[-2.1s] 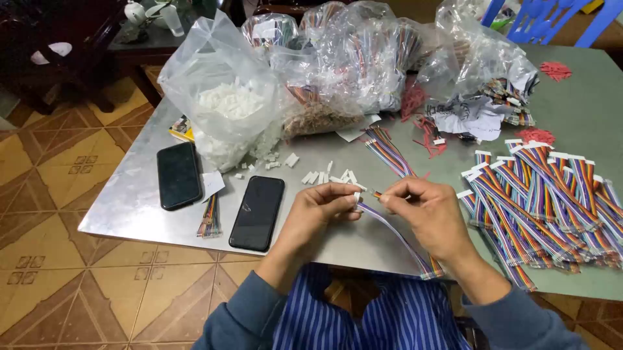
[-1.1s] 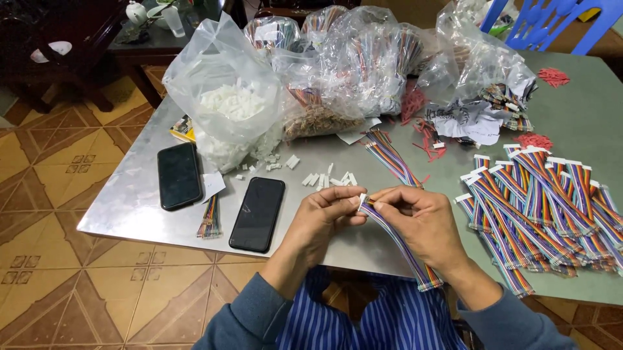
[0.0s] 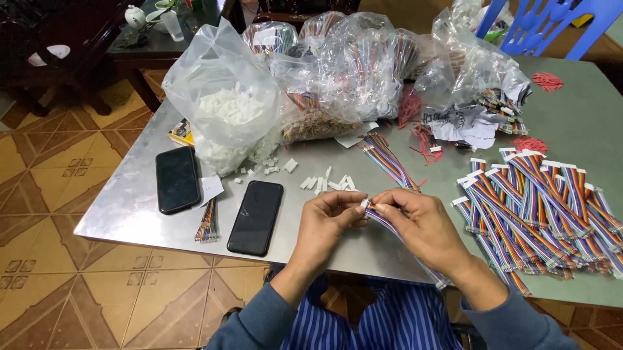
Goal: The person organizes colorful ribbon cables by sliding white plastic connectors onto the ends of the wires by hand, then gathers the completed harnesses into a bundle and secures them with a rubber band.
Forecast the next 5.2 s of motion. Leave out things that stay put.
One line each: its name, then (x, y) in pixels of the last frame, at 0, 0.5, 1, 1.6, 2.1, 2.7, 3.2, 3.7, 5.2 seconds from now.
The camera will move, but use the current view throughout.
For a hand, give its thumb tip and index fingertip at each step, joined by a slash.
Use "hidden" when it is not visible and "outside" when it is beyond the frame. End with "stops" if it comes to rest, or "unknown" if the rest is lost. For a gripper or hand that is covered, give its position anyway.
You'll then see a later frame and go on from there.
rainbow ribbon cable: (403, 240) (391, 223) (383, 218) (383, 221) (381, 219) (385, 227) (387, 231) (392, 241) (381, 248)
left hand: (365, 210)/(365, 198) (367, 209)/(366, 198) (365, 210)/(364, 198) (364, 211)/(365, 199) (365, 210)/(365, 199) (361, 199)/(367, 205) (361, 200)/(369, 210) (363, 199)/(368, 211) (354, 194)/(355, 207)
right hand: (380, 205)/(372, 212) (378, 208)/(373, 211) (379, 212)/(376, 212) (377, 212)/(371, 211) (376, 211)/(371, 212) (373, 211)/(370, 212) (374, 206)/(370, 211) (372, 210)/(370, 213) (363, 226)/(363, 229)

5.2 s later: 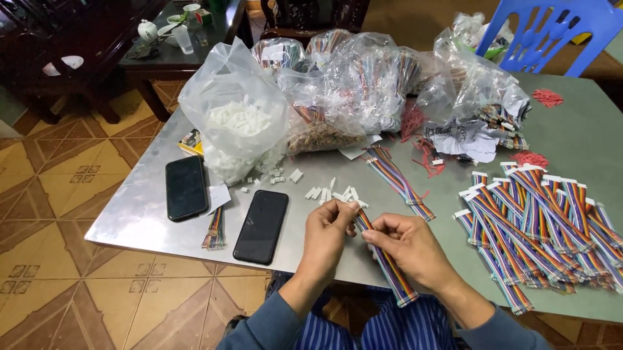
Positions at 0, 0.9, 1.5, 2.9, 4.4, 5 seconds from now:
rainbow ribbon cable: (391, 180) (391, 180) (390, 184) (402, 194) (382, 188) (384, 192)
left hand: (357, 203)/(358, 217) (368, 214)/(368, 224) (377, 220)/(370, 198) (376, 233)/(359, 191) (369, 228)/(353, 188) (369, 225)/(350, 189)
right hand: (366, 235)/(366, 238) (415, 184)/(422, 186) (378, 212)/(381, 213) (372, 210)/(376, 221) (370, 224)/(368, 221) (369, 221)/(372, 224)

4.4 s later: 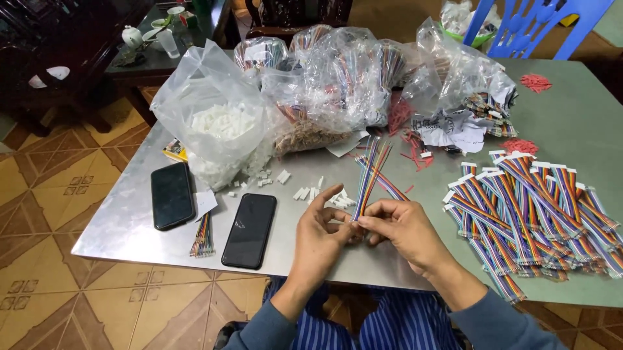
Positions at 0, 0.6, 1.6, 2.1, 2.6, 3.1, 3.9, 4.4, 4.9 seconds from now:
rainbow ribbon cable: (368, 185) (370, 188) (386, 196) (399, 216) (383, 261) (390, 262) (391, 246) (391, 249) (403, 233)
left hand: (357, 226)/(340, 186) (357, 222)/(338, 187) (368, 229)/(355, 193) (381, 245)/(377, 212) (359, 216)/(353, 217) (363, 216)/(358, 219) (356, 210)/(355, 216) (356, 210)/(346, 222) (332, 209)/(341, 200)
right hand: (359, 221)/(357, 218) (357, 219)/(361, 221) (368, 211)/(368, 209) (400, 183)/(403, 185) (355, 231)/(371, 238) (361, 234)/(370, 232) (357, 222)/(363, 228) (359, 218)/(367, 233) (374, 208)/(377, 211)

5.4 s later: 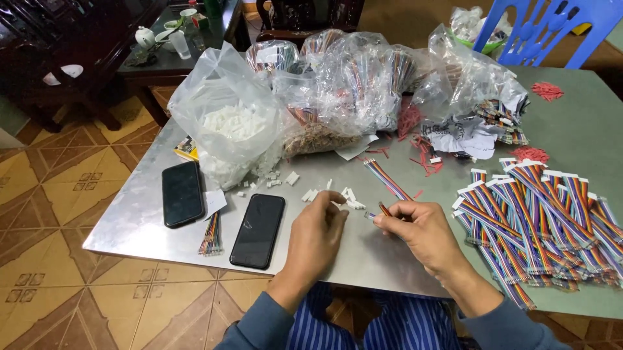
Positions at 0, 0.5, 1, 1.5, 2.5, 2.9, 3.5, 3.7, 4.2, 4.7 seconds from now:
rainbow ribbon cable: (407, 243) (407, 242) (398, 243) (398, 243) (405, 248) (412, 253) (404, 250) (404, 249) (401, 246) (394, 236)
white plastic connector: hidden (361, 210) (358, 212) (360, 214) (364, 221) stops
left hand: (346, 215)/(342, 203) (354, 210)/(356, 205) (354, 211)/(360, 200) (356, 213)/(362, 204) (361, 225)/(365, 209) stops
right hand: (375, 223)/(380, 227) (378, 219)/(381, 224) (367, 224)/(368, 229) (364, 226)/(368, 231) (376, 228)/(383, 236) (375, 232)/(378, 238) (371, 228)/(372, 235) stops

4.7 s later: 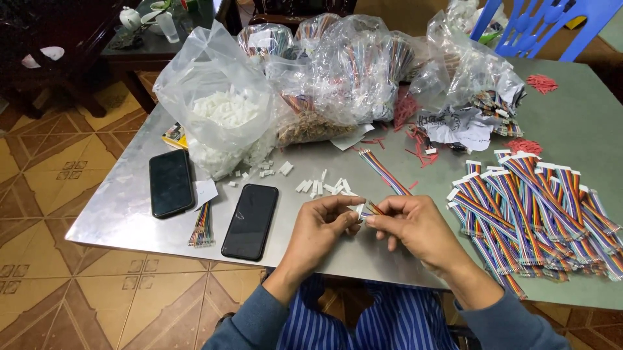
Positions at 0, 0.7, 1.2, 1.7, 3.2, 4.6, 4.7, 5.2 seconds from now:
rainbow ribbon cable: (389, 226) (388, 224) (389, 221) (390, 222) (374, 180) (384, 264) (383, 263) (406, 261)
white plastic connector: (360, 211) (356, 209) (359, 202) (362, 200) (363, 128) hidden hidden hidden
left hand: (356, 215)/(361, 201) (354, 213)/(360, 200) (357, 203)/(361, 208) (359, 202)/(360, 217) (372, 217)/(363, 229) (366, 213)/(360, 215) (367, 213)/(363, 214) (369, 227)/(364, 225)
right hand: (368, 222)/(367, 221) (368, 216)/(364, 218) (367, 215)/(363, 218) (365, 211)/(364, 220) (368, 213)/(370, 212) (361, 229)/(361, 226) (361, 227)/(362, 225) (367, 241)/(374, 242)

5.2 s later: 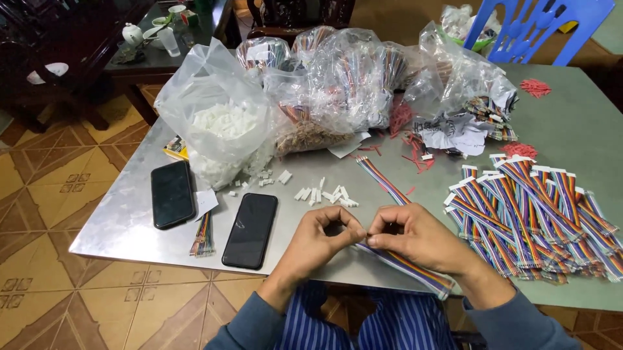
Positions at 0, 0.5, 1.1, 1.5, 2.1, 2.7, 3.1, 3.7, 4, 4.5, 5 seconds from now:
rainbow ribbon cable: (404, 265) (389, 249) (402, 243) (403, 249) (400, 255) (402, 255) (402, 255) (401, 255) (402, 255) (405, 255) (409, 260)
left hand: (366, 232)/(361, 230) (359, 217)/(355, 221) (364, 226)/(362, 216) (359, 224)/(360, 209) (351, 213)/(355, 204) (354, 213)/(356, 206) (355, 213)/(358, 206) (353, 212)/(357, 206) (353, 212)/(357, 205) (357, 216)/(359, 206) (362, 219)/(361, 207)
right hand: (365, 246)/(372, 247) (360, 227)/(360, 229) (376, 211)/(376, 211) (378, 210)/(378, 209) (365, 218)/(366, 217) (364, 217)/(365, 217) (368, 219)/(368, 218) (368, 218)/(369, 218) (368, 218)/(367, 217) (369, 218)/(369, 218) (372, 222)/(371, 222)

